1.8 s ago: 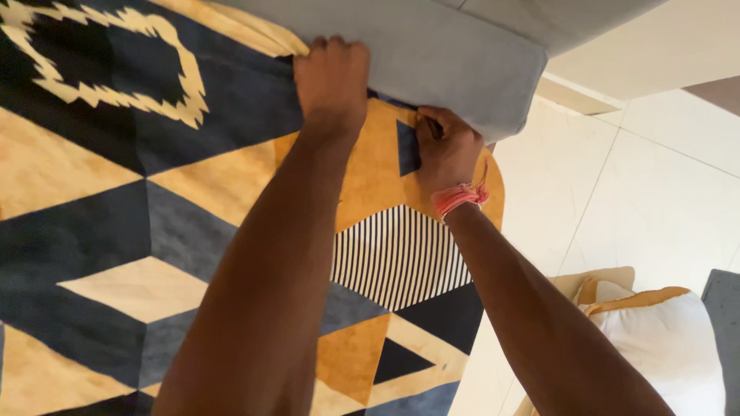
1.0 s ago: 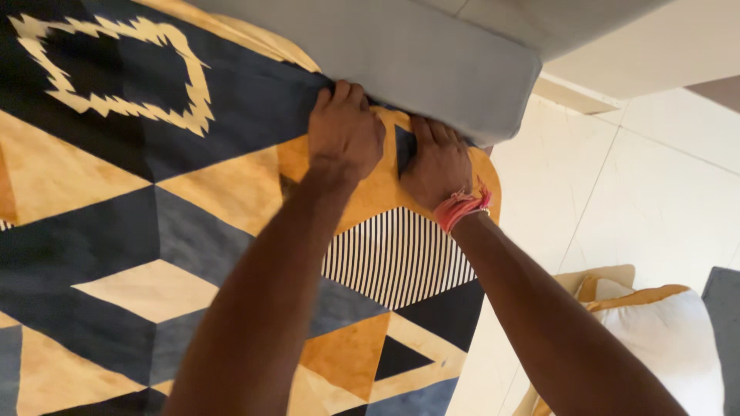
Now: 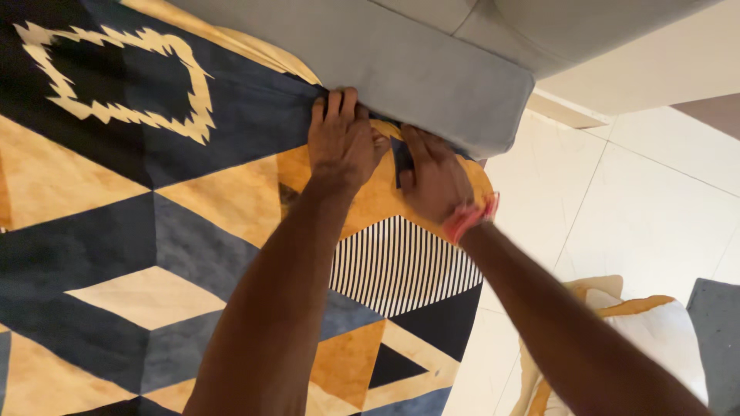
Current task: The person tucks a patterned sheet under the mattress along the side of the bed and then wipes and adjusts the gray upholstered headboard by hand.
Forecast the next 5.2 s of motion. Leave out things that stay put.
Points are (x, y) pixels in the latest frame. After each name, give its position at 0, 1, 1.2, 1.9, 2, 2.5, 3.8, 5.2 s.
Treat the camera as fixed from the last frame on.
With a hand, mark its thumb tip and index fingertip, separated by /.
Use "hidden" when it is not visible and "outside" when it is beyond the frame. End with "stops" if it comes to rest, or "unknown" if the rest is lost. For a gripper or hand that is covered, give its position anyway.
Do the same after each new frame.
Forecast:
navy and orange patterned bedsheet: (202, 231) (203, 232) (206, 233) (206, 235) (205, 237) (205, 236) (167, 225) (164, 202)
left hand: (383, 136)/(359, 112) (380, 145)/(361, 107) (385, 145)/(362, 102) (411, 142)/(401, 125) (410, 144)/(403, 122) (404, 160)/(408, 125) (289, 119)/(279, 67) (309, 30)/outside
right hand: (410, 172)/(408, 123) (418, 188)/(413, 137) (433, 184)/(435, 136) (444, 192)/(443, 147) (442, 188)/(451, 144) (448, 182)/(454, 144) (446, 181)/(451, 141) (415, 78)/(466, 44)

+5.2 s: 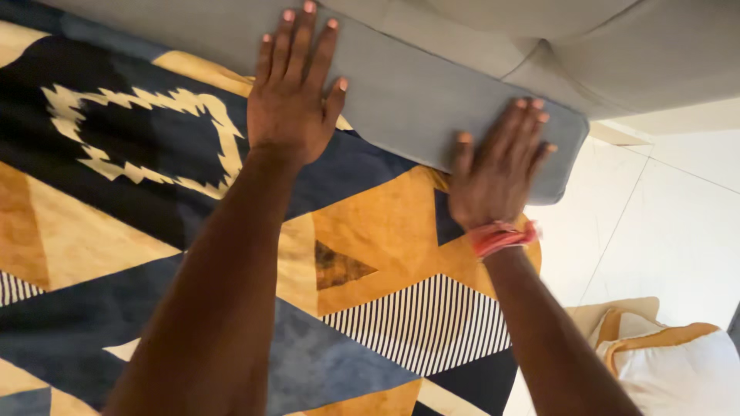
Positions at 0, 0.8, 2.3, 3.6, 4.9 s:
left hand: (341, 82)/(329, 23) (412, 114)/(407, 54) (404, 117)/(410, 59) (410, 114)/(411, 56) (296, 96)/(274, 13)
right hand: (456, 132)/(513, 95) (422, 123)/(464, 73) (513, 138)/(572, 111) (435, 148)/(473, 99) (337, 96)/(335, 24)

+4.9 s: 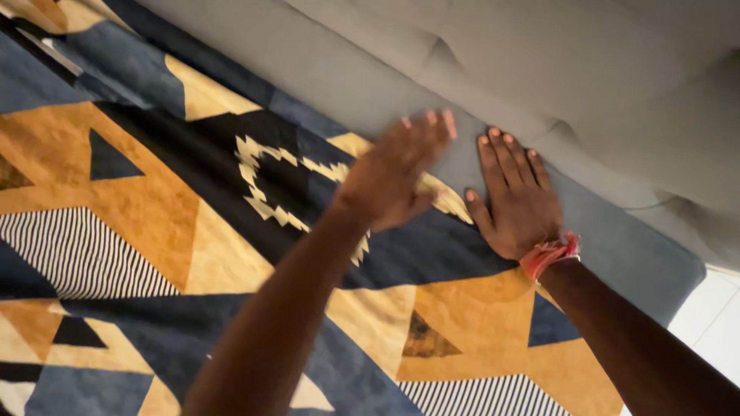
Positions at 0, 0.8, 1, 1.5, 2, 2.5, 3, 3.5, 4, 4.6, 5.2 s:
left hand: (437, 185)/(441, 119) (466, 224)/(472, 153) (456, 205)/(451, 134) (458, 226)/(475, 169) (426, 172)/(433, 110) (433, 208)/(460, 165) (438, 212)/(468, 162) (379, 143)/(389, 82) (421, 167)/(432, 106) (406, 153)/(422, 95) (406, 154)/(415, 94)

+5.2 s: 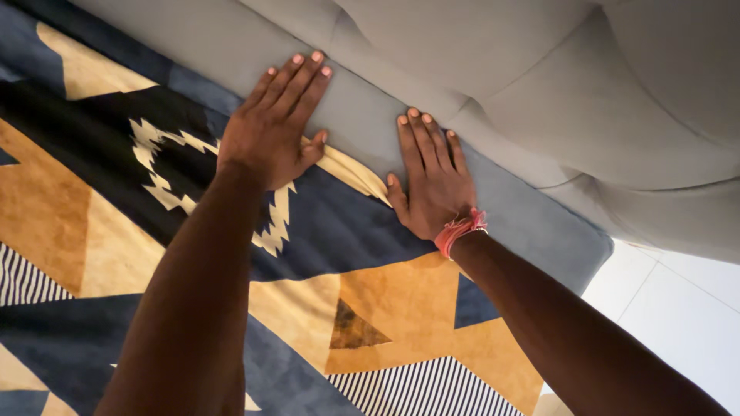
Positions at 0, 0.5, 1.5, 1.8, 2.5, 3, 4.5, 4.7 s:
navy and orange patterned bedsheet: (260, 277) (169, 284) (152, 343) (153, 333) (160, 315) (177, 317) (180, 316) (179, 309)
left hand: (321, 133)/(323, 66) (333, 184)/(337, 149) (344, 208)/(342, 185) (347, 197)/(343, 191) (335, 189)/(337, 184) (329, 199)/(343, 185) (234, 163)/(248, 137) (234, 144)/(242, 127)
right hand: (392, 178)/(407, 118) (391, 178)/(406, 119) (374, 237)/(363, 198) (351, 240)/(352, 190) (351, 238)/(352, 190) (339, 237)/(348, 180) (294, 199)/(297, 156) (290, 191)/(300, 167)

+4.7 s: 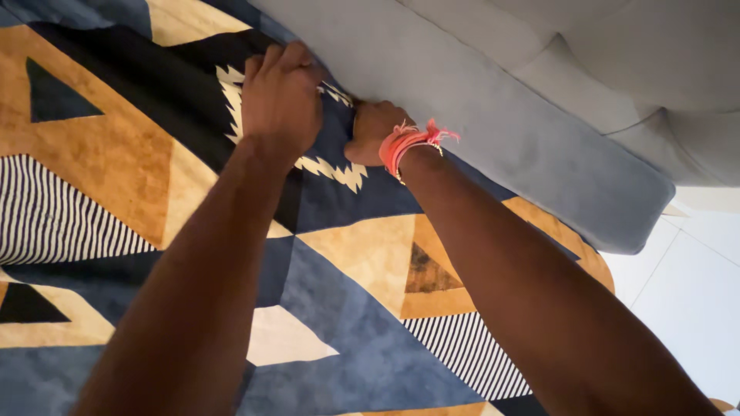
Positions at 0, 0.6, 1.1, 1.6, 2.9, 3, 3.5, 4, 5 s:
navy and orange patterned bedsheet: (295, 240) (294, 240) (304, 239) (297, 232) (292, 231) (288, 228) (273, 230) (151, 228) (131, 194)
left hand: (314, 96)/(323, 78) (310, 88)/(315, 84) (308, 73)/(307, 71) (318, 87)/(304, 82) (331, 91)/(328, 90) (310, 71)/(322, 68) (290, 89)/(288, 65) (294, 109)/(285, 78) (291, 114)/(283, 90)
right hand: (359, 147)/(364, 126) (353, 153)/(362, 100) (331, 140)/(325, 80) (321, 134)/(307, 76) (336, 151)/(333, 89) (334, 146)/(328, 84) (328, 132)/(325, 78) (229, 84)/(222, 32) (217, 92)/(227, 21)

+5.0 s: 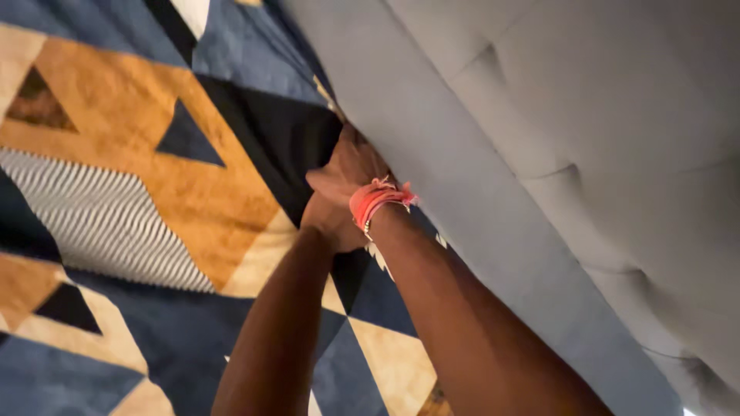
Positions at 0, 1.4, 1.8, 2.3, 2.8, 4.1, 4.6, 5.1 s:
navy and orange patterned bedsheet: (208, 237) (183, 187) (192, 202) (188, 202) (180, 200) (261, 210) stops
left hand: (375, 211)/(374, 184) (291, 104)/(317, 80) (323, 116)/(317, 100) (316, 101)/(318, 84) (330, 110)/(321, 99) (411, 113)/(412, 42) (375, 80)/(379, 0) (439, 200)/(468, 138)
right hand: (320, 172)/(355, 115) (349, 174)/(351, 137) (319, 172)/(351, 125) (340, 165)/(352, 119) (339, 204)/(361, 147) (490, 231)/(533, 204) stops

